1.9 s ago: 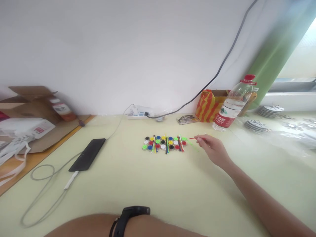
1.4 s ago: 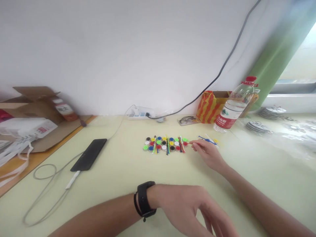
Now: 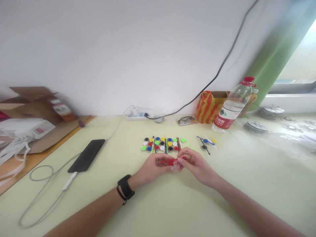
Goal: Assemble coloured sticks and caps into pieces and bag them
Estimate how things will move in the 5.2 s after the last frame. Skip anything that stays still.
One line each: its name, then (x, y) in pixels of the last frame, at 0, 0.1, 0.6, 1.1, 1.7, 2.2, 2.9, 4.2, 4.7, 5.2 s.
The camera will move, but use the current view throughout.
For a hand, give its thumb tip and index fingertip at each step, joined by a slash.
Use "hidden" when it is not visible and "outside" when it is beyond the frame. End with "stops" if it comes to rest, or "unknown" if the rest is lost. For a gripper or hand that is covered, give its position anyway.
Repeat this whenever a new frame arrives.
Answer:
red stick: (167, 160) (167, 161) (168, 162) (171, 163) (171, 168) (172, 161) (171, 158) (173, 161) (173, 160) (173, 162)
red cap: (171, 162) (171, 162) (172, 165) (172, 164) (170, 169) (170, 161) (170, 157) stops
left hand: (177, 168)/(178, 162) (176, 169)/(178, 163) (177, 172)/(179, 165) (174, 168)/(175, 164) (175, 173)/(173, 172) (171, 161)/(171, 156) (169, 158)/(169, 154) (170, 159)/(169, 154) stops
right hand: (179, 158)/(180, 159) (178, 159)/(180, 160) (177, 163)/(179, 166) (177, 164)/(178, 169) (177, 168)/(177, 167) (181, 159)/(179, 151) (178, 163)/(192, 179) (178, 165)/(186, 174) (178, 168)/(174, 152) (180, 162)/(190, 174)

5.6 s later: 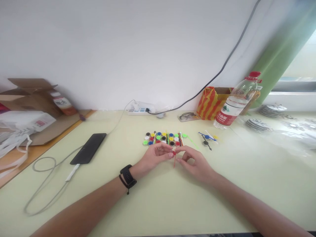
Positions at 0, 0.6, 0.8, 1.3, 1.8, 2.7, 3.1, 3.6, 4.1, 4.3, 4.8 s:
right hand: (179, 160)/(175, 151) (181, 159)/(191, 167) (179, 160)/(180, 157) (181, 160)/(180, 143) (179, 161)/(179, 159) (181, 161)/(187, 135) (182, 159)/(189, 169) (179, 162)/(176, 156) (183, 158)/(183, 163) (182, 156)/(191, 165) (181, 161)/(176, 151)

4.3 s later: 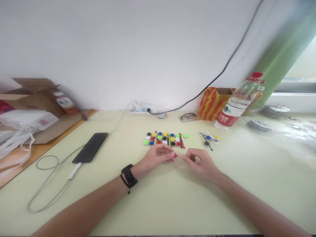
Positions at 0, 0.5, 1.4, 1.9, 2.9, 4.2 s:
green stick: (192, 140) (192, 140) (192, 140) (192, 140) (192, 140) (195, 134)
left hand: (176, 155)/(174, 154) (176, 154)/(174, 153) (176, 156)/(176, 154) (179, 167)/(176, 155) (175, 154)/(174, 166) (175, 159)/(175, 155)
right hand: (183, 156)/(192, 165) (182, 161)/(177, 151) (179, 161)/(180, 164) (178, 156)/(183, 165) (195, 135)/(197, 137) (193, 131)/(192, 122)

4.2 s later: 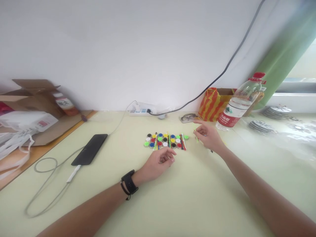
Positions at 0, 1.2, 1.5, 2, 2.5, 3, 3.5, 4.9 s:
green stick: (196, 136) (201, 136) (192, 156) (179, 162) (175, 161) (173, 162) (173, 160) (178, 158)
green cap: (186, 137) (193, 141) (183, 164) (174, 162) (175, 161) (174, 161) (173, 159) (176, 156)
left hand: (176, 161)/(176, 157) (175, 161)/(174, 160) (181, 175)/(179, 160) (177, 168)/(176, 163) (180, 166)/(181, 162) (179, 168)/(180, 160) (177, 164)/(177, 159) (175, 158)/(175, 153)
right hand: (194, 133)/(193, 123) (199, 138)/(198, 137) (196, 160)/(190, 161) (184, 158)/(183, 165) (179, 160)/(179, 162) (180, 162)/(181, 167) (179, 162)/(178, 162) (185, 161)/(191, 173)

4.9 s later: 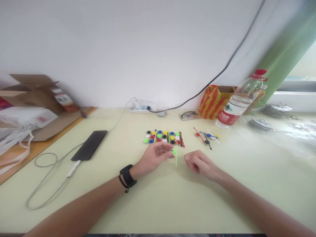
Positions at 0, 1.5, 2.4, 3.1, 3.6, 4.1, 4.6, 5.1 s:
right hand: (184, 157)/(189, 169) (185, 157)/(184, 149) (183, 157)/(182, 142) (182, 157)/(180, 157) (184, 158)/(188, 136) (181, 158)/(184, 163) (182, 159)/(186, 136) (182, 158)/(187, 165)

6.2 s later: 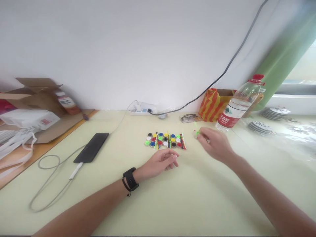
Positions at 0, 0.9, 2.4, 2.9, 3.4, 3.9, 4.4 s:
green stick: (197, 130) (202, 144) stops
green cap: (197, 133) (198, 149) stops
clear plastic bag: hidden hidden (163, 110) (168, 125) (174, 123) (169, 125) (170, 125)
left hand: (178, 156)/(180, 159) (178, 157)/(179, 160) (165, 109)/(165, 107) (168, 114)/(164, 108) (170, 130)/(168, 130) (170, 131)/(165, 134) (169, 127)/(158, 132)
right hand: (200, 137)/(204, 142) (207, 138)/(205, 134) (202, 120)/(197, 114) (184, 117)/(182, 103) (183, 113)/(183, 120) (176, 120)/(177, 115) (179, 115)/(178, 123)

